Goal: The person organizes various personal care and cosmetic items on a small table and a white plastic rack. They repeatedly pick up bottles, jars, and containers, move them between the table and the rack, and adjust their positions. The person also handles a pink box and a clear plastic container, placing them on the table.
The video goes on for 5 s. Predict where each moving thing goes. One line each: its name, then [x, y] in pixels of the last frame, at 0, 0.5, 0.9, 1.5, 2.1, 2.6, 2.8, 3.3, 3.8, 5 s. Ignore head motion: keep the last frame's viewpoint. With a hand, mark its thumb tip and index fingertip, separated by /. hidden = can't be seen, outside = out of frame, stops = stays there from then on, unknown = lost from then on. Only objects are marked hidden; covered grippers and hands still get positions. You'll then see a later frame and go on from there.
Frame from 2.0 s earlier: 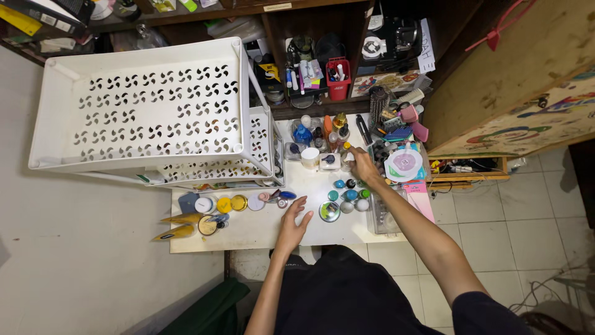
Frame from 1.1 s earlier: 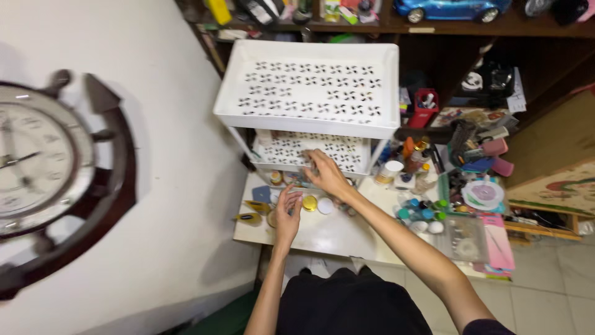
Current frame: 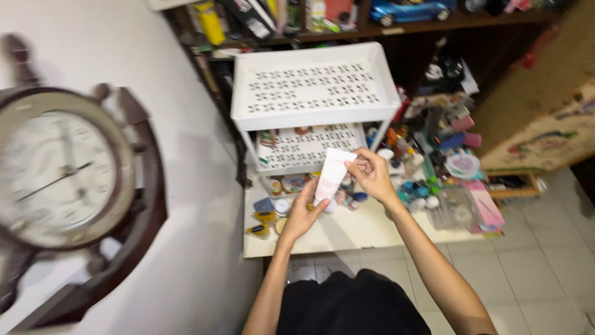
white and pink tube: [332, 177] [402, 204] [412, 208] [337, 207] [312, 216] [309, 206] stops
small white tube with green cap: [263, 159] [263, 159] [263, 159] [263, 159] [263, 159] [271, 159] [281, 153] [328, 203] [326, 210] [316, 202]
left hand: [327, 199]/[321, 179] [394, 227]/[393, 212] [412, 231]/[402, 211] [336, 249]/[323, 237] [301, 248]/[293, 238] [292, 220]/[288, 211] [286, 212]/[282, 205] [321, 216]/[319, 207] [306, 247]/[300, 239] [285, 218]/[283, 210]
right hand: [346, 163]/[348, 160] [419, 192]/[419, 194] [424, 194]/[422, 192] [342, 205]/[342, 203] [321, 217]/[317, 210] [272, 164]/[273, 153] [280, 154]/[278, 151] [336, 196]/[334, 193] [330, 209]/[327, 206] [262, 130]/[266, 123]

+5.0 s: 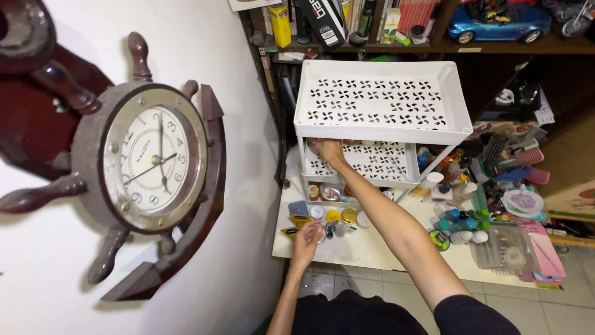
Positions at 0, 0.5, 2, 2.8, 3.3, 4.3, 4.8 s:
clear pinkish bottle: [314, 146] [355, 178] [405, 178] hidden hidden [404, 188] [404, 188]
white Nivea tube: hidden hidden hidden [379, 119] [381, 113] [454, 239] [380, 247]
left hand: [320, 230]/[319, 222] [339, 209]/[320, 187] [401, 226]/[397, 218] [358, 182]/[356, 170] [358, 176]/[356, 161] [432, 259]/[433, 241] [363, 272]/[357, 253]
right hand: [312, 140]/[317, 134] [358, 184]/[365, 170] [425, 174]/[416, 162] [379, 130]/[381, 113] [383, 124]/[384, 117] [473, 226]/[474, 218] [392, 240]/[391, 238]

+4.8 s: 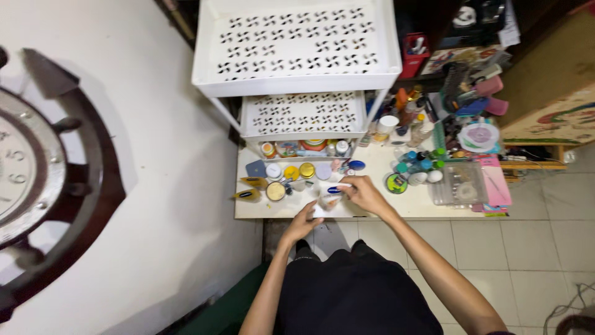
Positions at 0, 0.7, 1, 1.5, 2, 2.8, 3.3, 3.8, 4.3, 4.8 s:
white Nivea tube: [331, 196] [267, 207] [262, 213] [252, 191] stops
clear spray bottle of orange liquid: [177, 114] [177, 114] [177, 114] [177, 114] [177, 114] [201, 103] [354, 200] [486, 163] [498, 112] [424, 97]
left hand: [322, 221]/[317, 202] [284, 224]/[275, 216] [279, 217]/[271, 212] [276, 229]/[269, 224] [263, 174]/[259, 164] [273, 142]/[269, 132] [356, 185]/[357, 155] [426, 194]/[430, 181] [406, 173]/[397, 154] [367, 175]/[363, 167]
right hand: [342, 188]/[341, 186] [273, 202]/[274, 200] [264, 211]/[263, 211] [272, 204]/[269, 189] [300, 82]/[304, 66] [277, 79]/[280, 51] [362, 147]/[367, 128] [456, 155]/[462, 133] [442, 144]/[456, 123] [386, 126]/[397, 111]

